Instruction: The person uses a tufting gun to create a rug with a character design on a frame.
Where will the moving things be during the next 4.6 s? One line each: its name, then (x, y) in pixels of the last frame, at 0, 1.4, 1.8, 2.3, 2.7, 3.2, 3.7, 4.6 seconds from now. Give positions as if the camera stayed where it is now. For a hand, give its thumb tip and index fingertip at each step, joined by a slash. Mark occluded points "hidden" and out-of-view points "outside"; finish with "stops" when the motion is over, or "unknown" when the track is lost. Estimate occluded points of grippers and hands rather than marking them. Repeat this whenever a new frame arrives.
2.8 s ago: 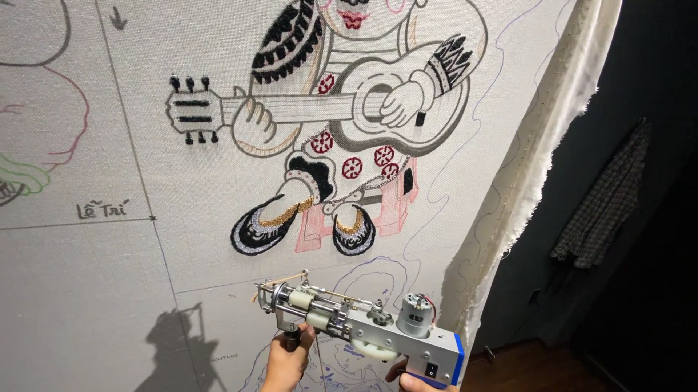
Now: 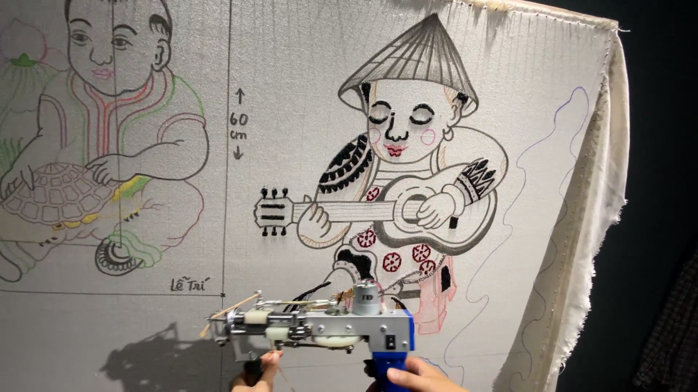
silver and blue tufting gun: (327, 329) (415, 285) (420, 278) (406, 266) (394, 260) (390, 255) stops
left hand: (284, 353)/(285, 355) (362, 288)/(364, 295) (370, 273)/(372, 284) (355, 264)/(356, 271) (345, 258)/(346, 265) stops
right hand: (390, 376)/(379, 369) (442, 318)/(427, 331) (428, 314)/(427, 320) (409, 298)/(407, 302) (398, 292)/(394, 295) (392, 286)/(388, 291) stops

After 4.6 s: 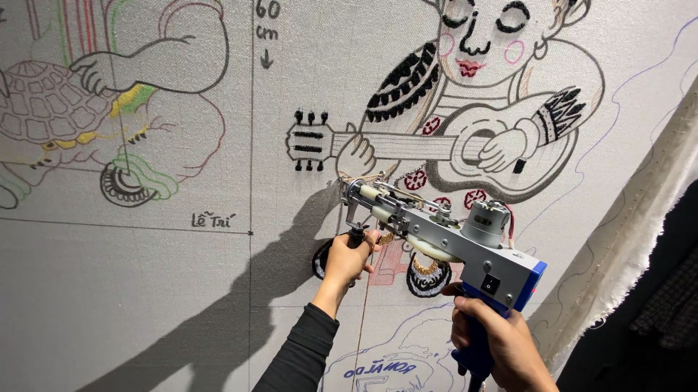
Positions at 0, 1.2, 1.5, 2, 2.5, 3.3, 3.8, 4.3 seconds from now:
silver and blue tufting gun: (450, 241) (401, 231) (403, 232) (404, 234) (404, 228) (407, 231) (418, 239) (455, 256)
left hand: (376, 231)/(376, 237) (363, 223)/(350, 216) (362, 223)/(353, 218) (361, 222)/(349, 219) (361, 219)/(345, 216) (361, 220)/(345, 215) (357, 221)/(356, 217) (378, 244)/(382, 244)
right hand: (460, 299)/(446, 295) (413, 289)/(420, 275) (412, 294)/(424, 269) (411, 295)/(429, 264) (407, 293)/(412, 276) (402, 294)/(400, 282) (414, 302)/(412, 280) (463, 332)/(451, 308)

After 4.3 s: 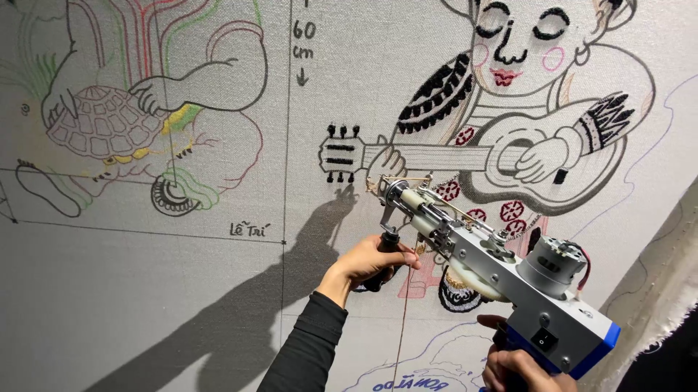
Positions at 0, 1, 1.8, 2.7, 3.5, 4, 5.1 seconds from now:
silver and blue tufting gun: (493, 272) (499, 281) (493, 279) (488, 274) (478, 259) (451, 246) (494, 262)
left hand: (409, 257)/(413, 256) (377, 193)/(373, 194) (410, 256)/(410, 257) (426, 260)/(421, 258) (417, 247)/(416, 247) (406, 233)/(404, 234) (419, 247)/(424, 248)
right hand: (502, 355)/(488, 328) (509, 360)/(495, 337) (500, 356)/(488, 334) (502, 353)/(488, 329) (487, 329)/(475, 309) (457, 303)/(452, 294) (508, 340)/(493, 318)

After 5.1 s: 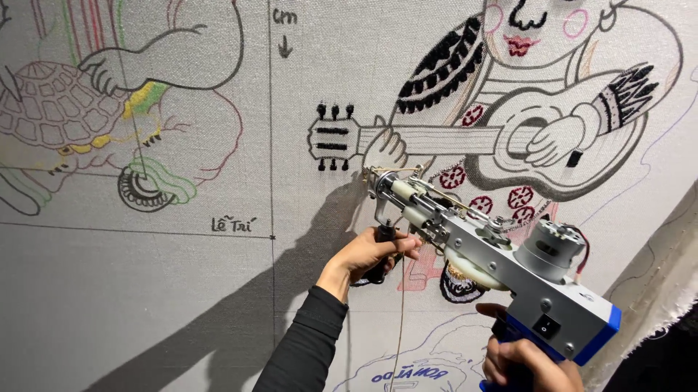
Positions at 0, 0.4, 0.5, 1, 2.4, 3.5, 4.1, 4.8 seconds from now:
silver and blue tufting gun: (493, 259) (531, 278) (535, 279) (521, 278) (501, 270) (457, 245) (459, 236) (514, 264)
left hand: (412, 244)/(417, 244) (417, 238)/(418, 237) (396, 209)/(387, 206) (372, 182)/(366, 181) (419, 255)/(417, 256) (397, 229)/(392, 226) (399, 219)/(394, 217) (429, 241)/(428, 243)
right hand: (508, 345)/(491, 318) (546, 373)/(519, 334) (550, 377)/(522, 336) (534, 370)/(512, 336) (516, 355)/(495, 331) (453, 315)/(446, 295) (453, 308)/(445, 294) (532, 365)/(501, 327)

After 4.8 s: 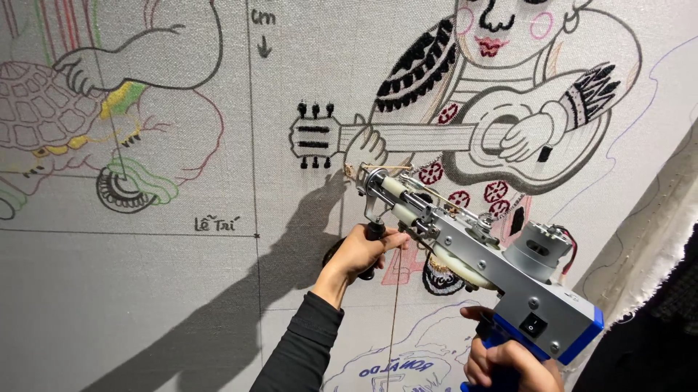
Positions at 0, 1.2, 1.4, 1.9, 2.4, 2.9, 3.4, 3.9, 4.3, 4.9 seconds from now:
silver and blue tufting gun: (483, 257) (469, 255) (461, 250) (429, 241) (431, 230) (452, 240) (496, 266) (504, 268) (497, 273) (495, 270)
left hand: (403, 238)/(404, 240) (403, 248)/(400, 248) (398, 241)/(396, 241) (378, 223)/(376, 222) (375, 218)/(371, 219) (382, 230)/(381, 225) (413, 248)/(408, 247) (362, 182)/(349, 180) (357, 200)/(353, 202) (363, 185)/(356, 185)
right hand: (499, 353)/(472, 318) (481, 332)/(459, 312) (469, 324)/(449, 301) (430, 302)/(424, 280) (427, 297)/(419, 287) (460, 322)/(439, 294) (517, 357)/(476, 318) (520, 367)/(484, 323) (514, 367)/(480, 327) (514, 363)/(485, 330)

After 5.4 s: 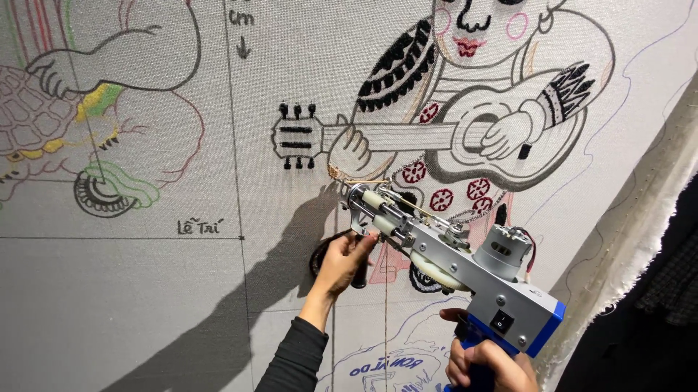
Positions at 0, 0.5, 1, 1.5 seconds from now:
silver and blue tufting gun: (458, 262) (454, 259) (439, 246) (418, 234)
left hand: (364, 235)/(368, 239) (385, 246)/(385, 245) (380, 237)/(378, 237) (363, 223)/(362, 223)
right hand: (473, 348)/(450, 317) (469, 339)/(448, 314) (447, 326)/(428, 297) (415, 307)/(406, 289)

